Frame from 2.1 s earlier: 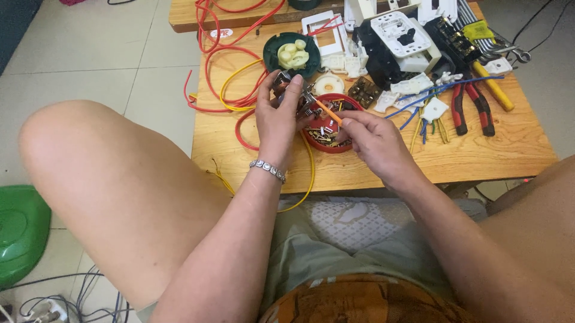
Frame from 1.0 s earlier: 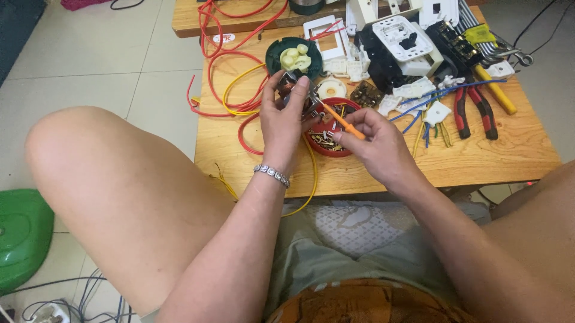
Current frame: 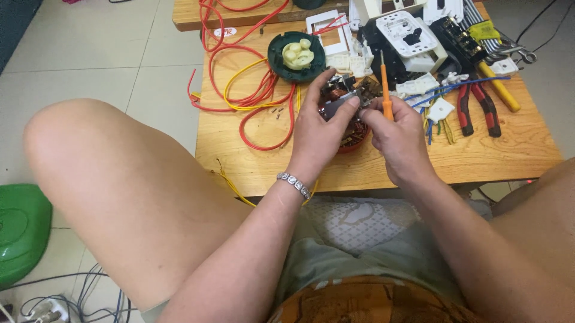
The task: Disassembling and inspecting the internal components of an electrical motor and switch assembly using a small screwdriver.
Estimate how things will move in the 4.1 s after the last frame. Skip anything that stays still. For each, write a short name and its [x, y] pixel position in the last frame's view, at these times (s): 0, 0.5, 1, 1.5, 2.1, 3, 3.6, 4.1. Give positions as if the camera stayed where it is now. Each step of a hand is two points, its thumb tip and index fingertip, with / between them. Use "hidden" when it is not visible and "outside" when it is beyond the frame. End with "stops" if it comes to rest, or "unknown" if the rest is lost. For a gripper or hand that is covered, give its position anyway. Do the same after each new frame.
small electric motor with copper windings: [341, 98] [333, 96] [298, 86] [301, 85] stops
small orange screwdriver: [386, 91] [379, 91] [336, 111] [334, 112] [336, 113] [338, 114] [343, 120] [345, 112]
left hand: [358, 101]/[333, 69] [347, 89]/[323, 68] [297, 73]/[283, 63] [301, 74]/[287, 61] [303, 76]/[286, 61] [309, 69]/[284, 62] [311, 68]/[285, 62] [314, 68]/[289, 63]
right hand: [362, 115]/[366, 111] [360, 110]/[362, 110] [345, 127]/[332, 115] [343, 126]/[329, 119] [346, 126]/[331, 118] [344, 119]/[338, 108] [349, 118]/[338, 112] [336, 130]/[341, 111]

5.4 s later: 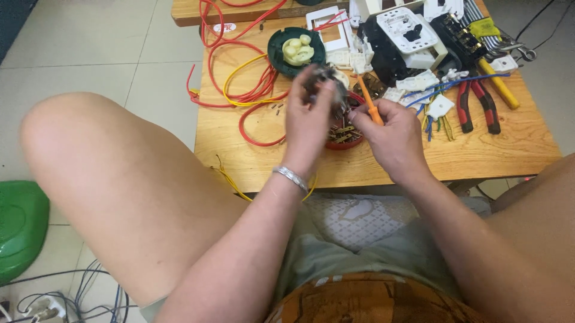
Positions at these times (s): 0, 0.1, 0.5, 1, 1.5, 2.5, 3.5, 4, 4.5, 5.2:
small electric motor with copper windings: [325, 90] [301, 82] [283, 84] [271, 94] [275, 93] [289, 84] [296, 83] [298, 81] stops
small orange screwdriver: [369, 101] [369, 104] [348, 100] [343, 115] [337, 104] [335, 106] [328, 113] [336, 104] [332, 104] [340, 117]
left hand: [334, 82]/[316, 65] [304, 67]/[287, 58] [257, 69]/[261, 72] [251, 70]/[252, 82] [265, 70]/[255, 79] [261, 60]/[294, 59] [281, 54]/[294, 71] [285, 57]/[278, 65] [293, 61]/[284, 61] [300, 61]/[287, 59]
right hand: [352, 120]/[355, 118] [352, 122]/[355, 120] [342, 116]/[347, 115] [339, 129]/[343, 130] [333, 114]/[335, 111] [340, 126]/[336, 104] [340, 122]/[328, 116] [344, 116]/[336, 106] [341, 115]/[332, 105] [346, 109]/[330, 114]

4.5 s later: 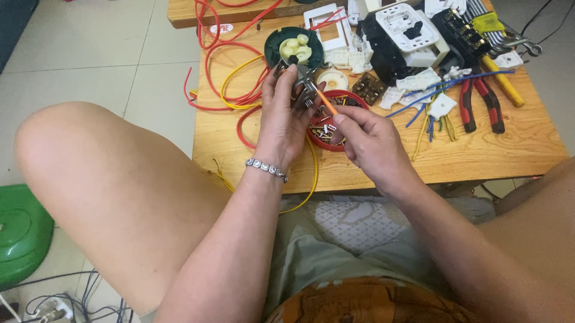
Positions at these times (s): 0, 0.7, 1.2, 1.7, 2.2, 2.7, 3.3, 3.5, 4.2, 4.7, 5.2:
small orange screwdriver: [331, 108] [338, 121] [339, 108] [342, 106] [345, 110] [343, 111] [344, 112] [339, 108] stops
left hand: [290, 64]/[281, 64] [297, 64]/[284, 62] [308, 75]/[292, 65] stops
right hand: [340, 119]/[330, 108] [345, 112]/[328, 117] [350, 115]/[333, 117] [351, 123]/[346, 98] [343, 128]/[338, 102] [356, 114]/[341, 111] [342, 127]/[342, 104] [348, 120]/[341, 108] [351, 114]/[338, 111] [352, 115]/[341, 113] [350, 122]/[343, 114]

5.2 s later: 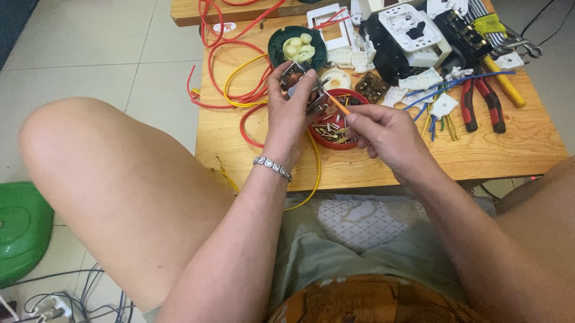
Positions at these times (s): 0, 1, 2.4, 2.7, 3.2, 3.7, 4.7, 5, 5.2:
small electric motor with copper windings: [303, 86] [306, 88] [321, 90] [333, 92] [336, 94] [336, 96] [294, 89] stops
small orange screwdriver: [342, 108] [346, 113] [367, 92] [366, 92] [372, 93] [378, 93] [334, 107] stops
left hand: [313, 71]/[290, 62] [313, 76]/[297, 62] [334, 75]/[312, 64] [351, 85]/[327, 67] [354, 87]/[332, 67] [353, 85]/[328, 68] [299, 75]/[278, 64] [301, 69]/[271, 66] [302, 69]/[274, 65]
right hand: [352, 120]/[346, 112] [345, 128]/[344, 115] [359, 105]/[352, 105] [354, 105]/[355, 111] [355, 107]/[358, 110] [359, 108]/[363, 106] [350, 116]/[336, 103] [349, 113]/[340, 102] [351, 112]/[342, 100]

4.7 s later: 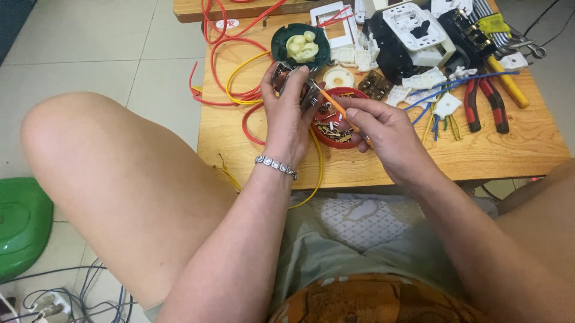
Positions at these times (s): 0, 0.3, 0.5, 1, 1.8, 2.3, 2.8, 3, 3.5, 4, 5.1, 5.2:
small electric motor with copper windings: [296, 87] [296, 87] [296, 86] [297, 85] [300, 84] [301, 84] [305, 83] [307, 84] [308, 85] [317, 84] [295, 82] [282, 83]
small orange screwdriver: [337, 106] [338, 106] [338, 104] [337, 104] [341, 106] [344, 107] [346, 108] [346, 104] [347, 107] [356, 77] [349, 89] [358, 87]
left hand: [302, 73]/[280, 62] [304, 67]/[274, 64] [305, 67]/[276, 63] [305, 66]/[276, 63] [313, 68]/[282, 62] [315, 67]/[285, 60] [317, 76]/[292, 58] [320, 75]/[296, 57] [320, 74]/[296, 59] [326, 67]/[299, 60] [304, 64]/[282, 62] [289, 60]/[268, 65]
right hand: [353, 115]/[339, 102] [352, 112]/[343, 101] [354, 111]/[345, 99] [340, 121]/[342, 104] [342, 125]/[343, 102] [341, 126]/[343, 102] [343, 129]/[342, 104] [348, 121]/[342, 100] [348, 123]/[344, 106] [347, 87]/[343, 91] [337, 107]/[341, 111] [345, 102]/[347, 106]

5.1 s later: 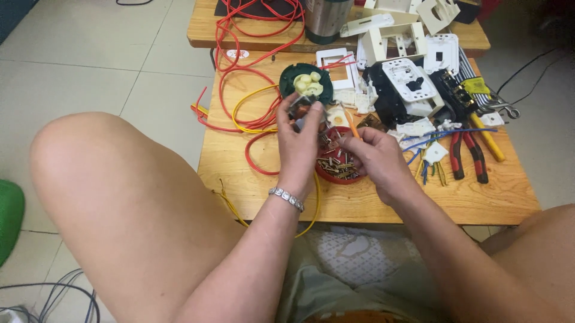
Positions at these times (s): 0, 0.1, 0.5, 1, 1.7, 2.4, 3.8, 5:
small electric motor with copper windings: [306, 115] [294, 114] [277, 121] [278, 120] [281, 121] [324, 115] [367, 136] [360, 146]
small orange screwdriver: [353, 127] [361, 126] [354, 131] [345, 134] [350, 131] [357, 126] [398, 133] [391, 137]
left hand: [319, 101]/[295, 95] [305, 96]/[281, 96] [276, 103]/[257, 111] [276, 102]/[256, 111] [280, 101]/[261, 110] [332, 102]/[311, 95] [365, 134]/[341, 116] [354, 136]/[349, 133]
right hand: [341, 142]/[344, 145] [349, 137]/[349, 141] [345, 144]/[350, 143] [339, 143]/[342, 141] [340, 142]/[339, 136] [336, 134]/[343, 132] [374, 129]/[379, 122] [363, 140]/[370, 131]

